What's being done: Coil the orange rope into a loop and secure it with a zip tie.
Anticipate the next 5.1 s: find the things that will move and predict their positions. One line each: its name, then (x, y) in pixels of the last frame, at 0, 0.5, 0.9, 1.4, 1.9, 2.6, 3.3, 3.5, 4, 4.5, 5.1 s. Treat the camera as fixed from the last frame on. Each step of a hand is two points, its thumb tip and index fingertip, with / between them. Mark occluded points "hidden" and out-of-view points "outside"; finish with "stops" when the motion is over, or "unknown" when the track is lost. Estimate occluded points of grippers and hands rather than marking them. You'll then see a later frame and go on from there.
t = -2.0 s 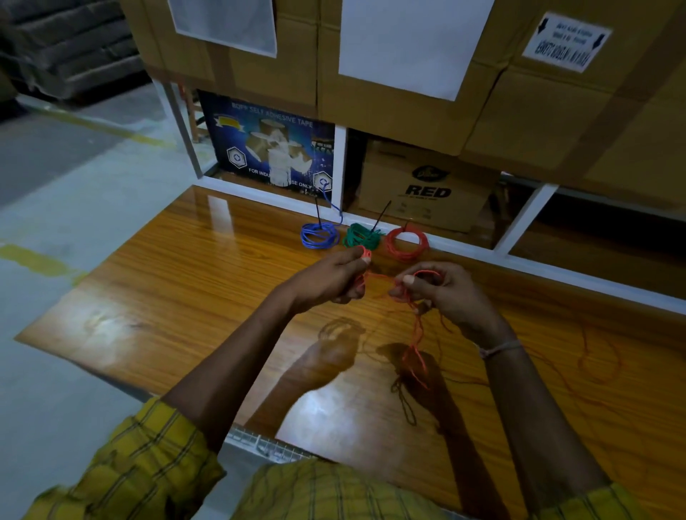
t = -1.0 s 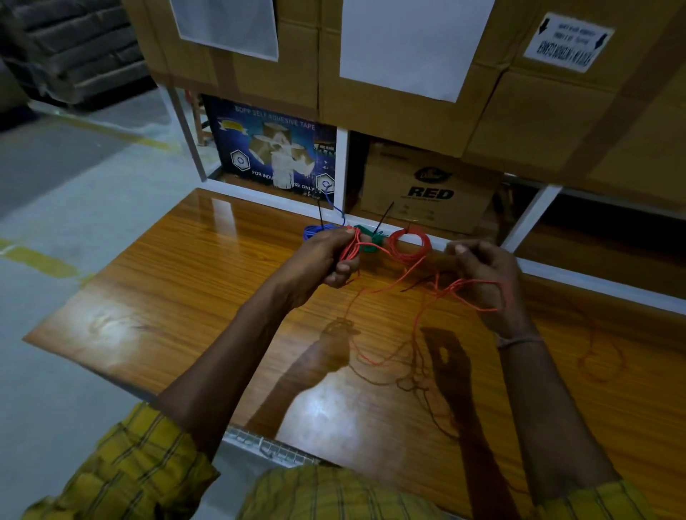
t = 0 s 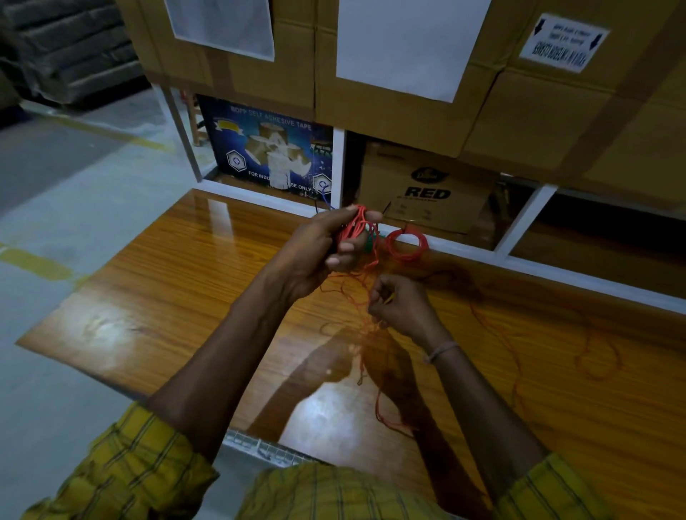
orange rope: (358, 228) (353, 222) (343, 218) (306, 194) (336, 217) (340, 204) (373, 278) (350, 221) (331, 216) (329, 237) (304, 251)
left hand: (352, 210)/(377, 226) (350, 206)/(376, 222) (335, 202)/(364, 213) (286, 175)/(313, 169) (325, 200)/(351, 206) (331, 186)/(361, 188) (369, 238)/(391, 265) (348, 199)/(376, 205) (358, 237)/(349, 229) (335, 232)/(341, 237) (290, 236)/(295, 238)
right hand: (377, 309)/(378, 305) (361, 302)/(363, 282) (357, 316)/(367, 319) (423, 337)/(427, 331) (412, 324)/(414, 305) (341, 303)/(343, 318) (393, 262)/(381, 281) (363, 300)/(362, 310) (364, 295)/(372, 297) (390, 280)/(387, 272) (374, 316)/(375, 309)

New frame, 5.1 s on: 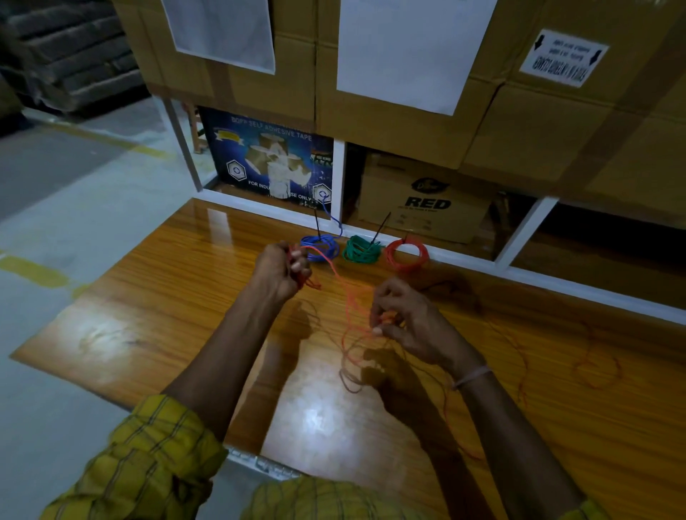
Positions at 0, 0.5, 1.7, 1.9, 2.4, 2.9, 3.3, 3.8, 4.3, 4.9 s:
orange rope: (304, 264) (317, 262) (339, 301) (368, 307) (357, 244) (326, 233) (324, 240) (332, 246) (314, 245) (319, 245)
left hand: (290, 248)/(295, 250) (306, 237)/(322, 243) (350, 282)/(354, 305) (374, 284)/(387, 313) (347, 212)/(366, 217) (351, 237)/(347, 238) (351, 260)/(339, 255) (323, 224)/(340, 232) (295, 219)/(307, 222) (301, 219)/(310, 218)
right hand: (375, 330)/(376, 324) (386, 343)/(383, 334) (411, 285)/(396, 292) (394, 292)/(384, 303) (368, 334)/(380, 312) (361, 317)/(381, 283) (384, 306)/(386, 280) (374, 324)/(381, 297) (392, 304)/(389, 310) (433, 311)/(428, 326)

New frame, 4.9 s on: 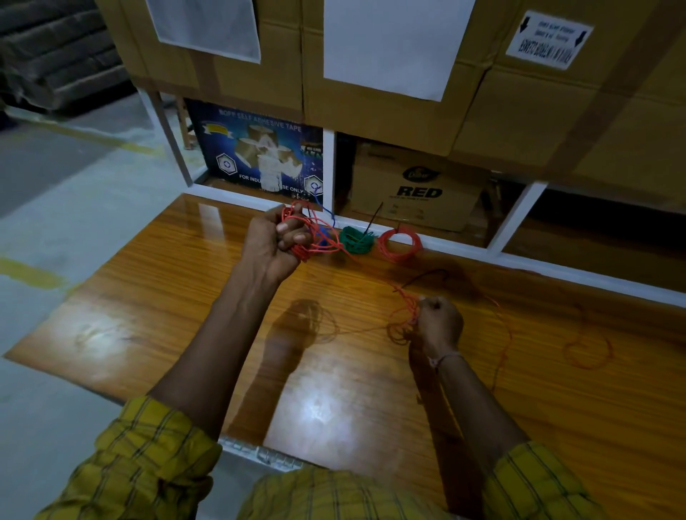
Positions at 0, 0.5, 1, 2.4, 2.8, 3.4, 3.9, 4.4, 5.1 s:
orange rope: (311, 236) (326, 244) (353, 254) (301, 204) (333, 243) (309, 250) (315, 249) (322, 253) (331, 252)
left hand: (291, 209)/(300, 208) (318, 216)/(334, 226) (354, 223)/(369, 232) (315, 196)/(330, 189) (360, 257)/(353, 250) (344, 264)/(328, 241) (336, 272)/(324, 254) (349, 275)/(334, 252) (362, 287)/(346, 247)
right hand: (426, 298)/(422, 313) (431, 284)/(421, 299) (401, 265)/(389, 276) (364, 325)/(356, 307) (389, 285)/(397, 259) (393, 267)/(390, 276) (399, 267)/(396, 284) (384, 275)/(377, 290) (374, 263)/(368, 254)

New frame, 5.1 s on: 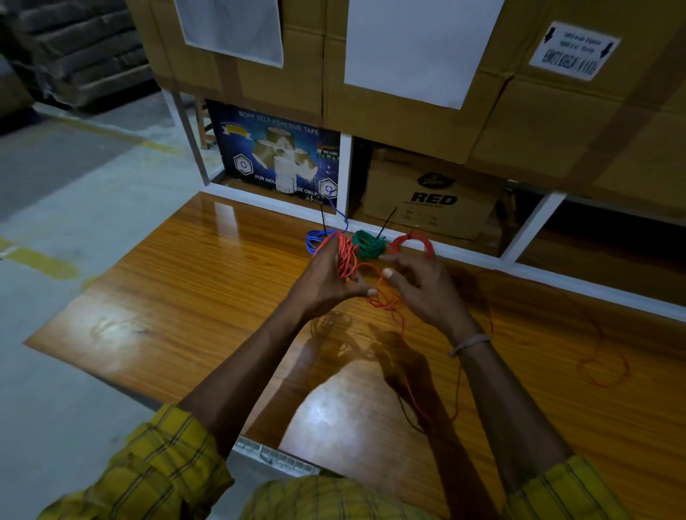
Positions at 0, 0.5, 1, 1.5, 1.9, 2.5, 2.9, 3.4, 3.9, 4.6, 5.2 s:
orange rope: (345, 255) (341, 263) (342, 266) (338, 263) (338, 254) (351, 270) (334, 261) (337, 255) (341, 262) (337, 254) (322, 253)
left hand: (374, 292)/(359, 251) (371, 289)/(364, 263) (363, 303)/(354, 261) (362, 287)/(355, 260) (348, 284)/(346, 253) (374, 295)/(372, 276) (363, 273)/(356, 271) (364, 273)/(356, 261) (365, 284)/(368, 266) (359, 270)/(357, 256) (343, 256)/(335, 256)
right hand: (387, 268)/(381, 258) (398, 263)/(393, 271) (389, 280)/(381, 283) (410, 260)/(403, 268) (398, 282)/(400, 299) (395, 267)/(395, 278) (395, 304)/(396, 287) (380, 297)/(387, 291) (386, 292)/(397, 286) (398, 274)/(391, 282) (398, 291)/(402, 278)

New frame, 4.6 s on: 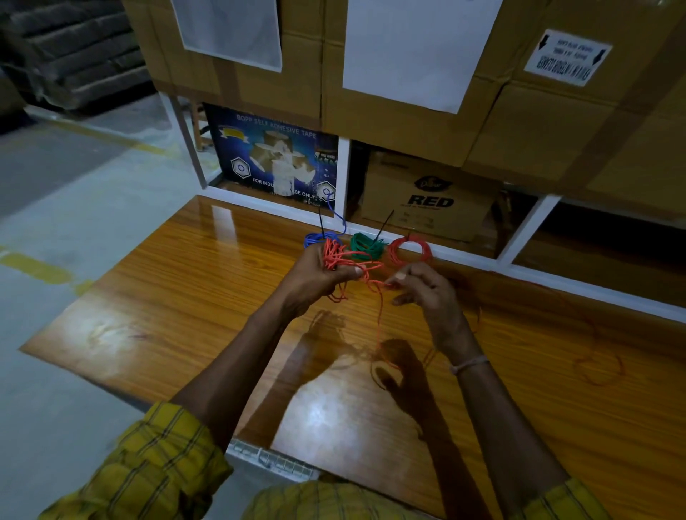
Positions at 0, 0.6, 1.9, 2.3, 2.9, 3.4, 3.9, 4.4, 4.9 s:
orange rope: (337, 257) (322, 256) (351, 257) (352, 260) (346, 263) (338, 271) (342, 258) (328, 258) (332, 270)
left hand: (359, 273)/(357, 259) (342, 259)/(334, 259) (376, 277)/(362, 243) (374, 276)/(365, 263) (361, 294)/(355, 266) (357, 298)/(354, 268) (361, 269)/(357, 261) (348, 269)/(346, 261) (356, 286)/(349, 276)
right hand: (397, 276)/(391, 284) (398, 293)/(401, 281) (377, 298)/(381, 292) (372, 297)/(374, 289) (401, 275)/(404, 275) (446, 253)/(436, 262) (421, 266)/(393, 278) (365, 309)/(377, 305) (383, 311)/(399, 289)

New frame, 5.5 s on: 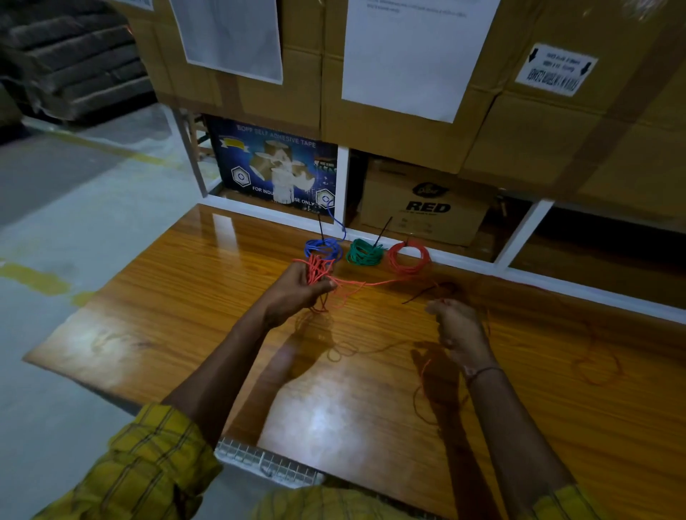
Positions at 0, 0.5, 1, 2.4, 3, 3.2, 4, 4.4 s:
orange rope: (319, 272) (336, 271) (340, 276) (331, 306) (359, 299) (363, 286) (331, 237) (359, 271)
left hand: (334, 285)/(328, 283) (350, 287)/(350, 276) (358, 286)/(353, 279) (332, 281)/(333, 286) (357, 264)/(359, 276) (354, 251)/(358, 262) (356, 246)/(362, 247) (360, 252)/(357, 289)
right hand: (428, 305)/(430, 307) (379, 303)/(376, 302) (393, 301)/(399, 313) (436, 306)/(427, 311) (380, 299)/(377, 289) (384, 283)/(377, 305) (353, 300)/(360, 322) (433, 242)/(417, 250)

